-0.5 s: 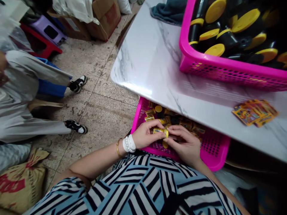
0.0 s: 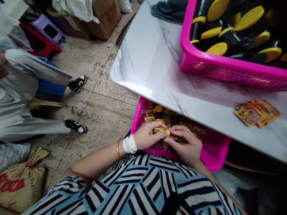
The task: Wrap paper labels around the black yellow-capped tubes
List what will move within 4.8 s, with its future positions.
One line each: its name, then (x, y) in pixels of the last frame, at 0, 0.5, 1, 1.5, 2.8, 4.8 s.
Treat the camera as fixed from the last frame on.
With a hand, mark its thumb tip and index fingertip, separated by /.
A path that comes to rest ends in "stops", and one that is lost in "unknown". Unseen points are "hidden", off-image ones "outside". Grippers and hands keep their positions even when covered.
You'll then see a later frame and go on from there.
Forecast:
yellow printed paper label: (162, 131) (168, 136) (167, 137) (167, 135) (202, 114) (173, 107)
left hand: (170, 134)/(168, 134) (171, 127)/(165, 133) (171, 129)/(165, 136) (172, 126)/(165, 136) (205, 120)/(198, 118) (175, 98)/(172, 103)
right hand: (166, 139)/(169, 133) (170, 139)/(171, 135) (172, 139)/(173, 137) (172, 140)/(170, 137) (207, 126)/(211, 120) unknown

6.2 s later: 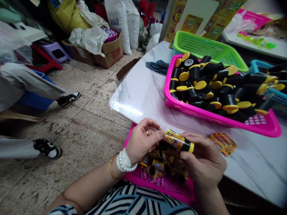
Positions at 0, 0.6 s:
yellow printed paper label: (174, 139) (168, 142)
black tube with yellow cap: (178, 142) (167, 143)
left hand: (168, 132)/(161, 129) (179, 149)/(175, 140)

